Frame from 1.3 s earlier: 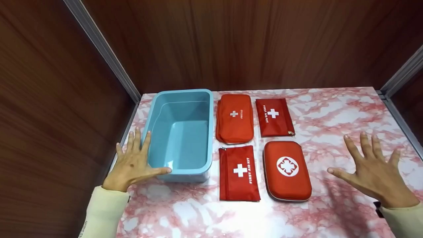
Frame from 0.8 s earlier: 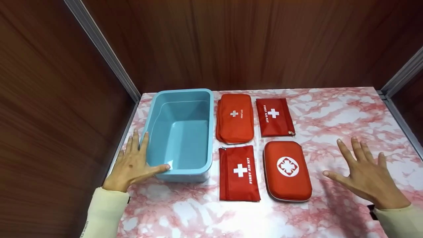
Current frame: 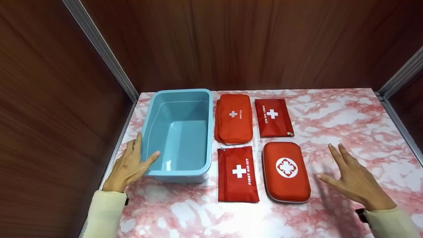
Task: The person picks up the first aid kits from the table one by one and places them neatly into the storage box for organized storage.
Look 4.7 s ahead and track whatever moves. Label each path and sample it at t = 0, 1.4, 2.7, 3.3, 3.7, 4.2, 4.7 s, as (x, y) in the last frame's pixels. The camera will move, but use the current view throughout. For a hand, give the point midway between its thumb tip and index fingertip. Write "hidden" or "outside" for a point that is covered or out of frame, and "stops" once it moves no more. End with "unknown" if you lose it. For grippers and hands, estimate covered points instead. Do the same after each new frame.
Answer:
left hand: (153, 140) (144, 141) stops
right hand: (326, 157) (315, 158) (301, 163) (299, 162) stops

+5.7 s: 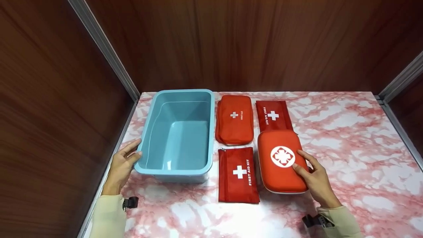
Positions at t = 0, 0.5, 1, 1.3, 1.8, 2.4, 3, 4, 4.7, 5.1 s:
red hard-shell first aid case with round white emblem: (282, 161) (277, 154) (271, 151) (270, 148) (266, 144) (257, 139) (247, 136) (229, 132) (216, 128) (211, 127)
right hand: (297, 155) (292, 149) (287, 144) (286, 141) (282, 138) (272, 131) (263, 127) (246, 122) (231, 119) (226, 116)

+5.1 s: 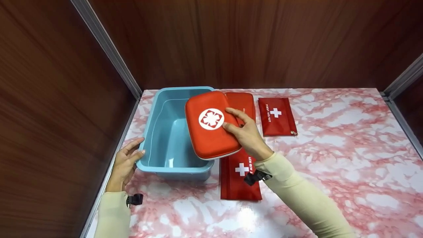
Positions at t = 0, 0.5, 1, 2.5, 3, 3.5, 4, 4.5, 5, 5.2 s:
red hard-shell first aid case with round white emblem: (213, 124) (205, 125) (198, 126) (186, 128) (185, 129) (184, 138) (190, 148) stops
right hand: (228, 114) (220, 114) (213, 115) (197, 113) (195, 113) (194, 116) (199, 114) (205, 113) (218, 116) (225, 119)

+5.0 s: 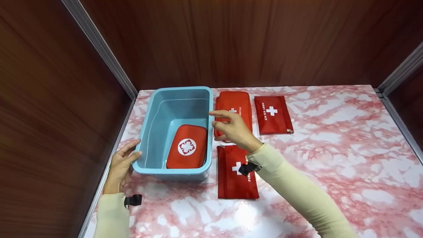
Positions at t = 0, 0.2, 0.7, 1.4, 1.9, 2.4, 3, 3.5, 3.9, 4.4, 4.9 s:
right hand: (214, 116) (220, 118) (237, 130) (248, 146) (251, 149) (254, 154) (248, 161) (248, 161) (249, 159) stops

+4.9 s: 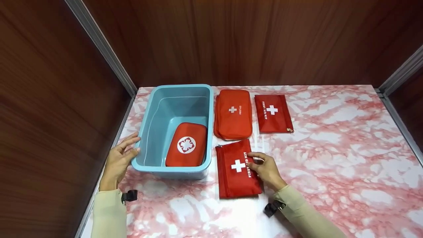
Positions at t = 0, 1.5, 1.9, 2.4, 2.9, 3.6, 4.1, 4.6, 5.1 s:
flat red first aid kit zip pouch: (238, 169) (243, 157) (244, 154) (243, 149) (242, 145) (240, 138) (239, 134) (233, 134) (227, 133)
right hand: (250, 157) (257, 146) (259, 143) (259, 137) (257, 133) (255, 125) (256, 121) (249, 120) (242, 119)

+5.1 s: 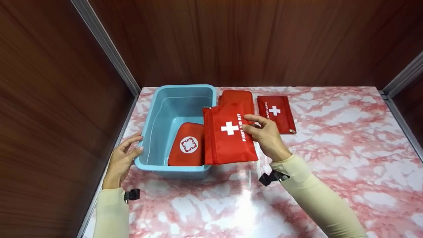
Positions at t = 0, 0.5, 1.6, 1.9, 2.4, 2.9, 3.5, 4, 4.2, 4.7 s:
flat red first aid kit zip pouch: (229, 134) (223, 132) (210, 131) (206, 131) (201, 131) (197, 130) (191, 131) (187, 130) (186, 131) (180, 145)
right hand: (245, 119) (238, 118) (226, 117) (222, 117) (216, 116) (212, 116) (206, 116) (202, 115) stops

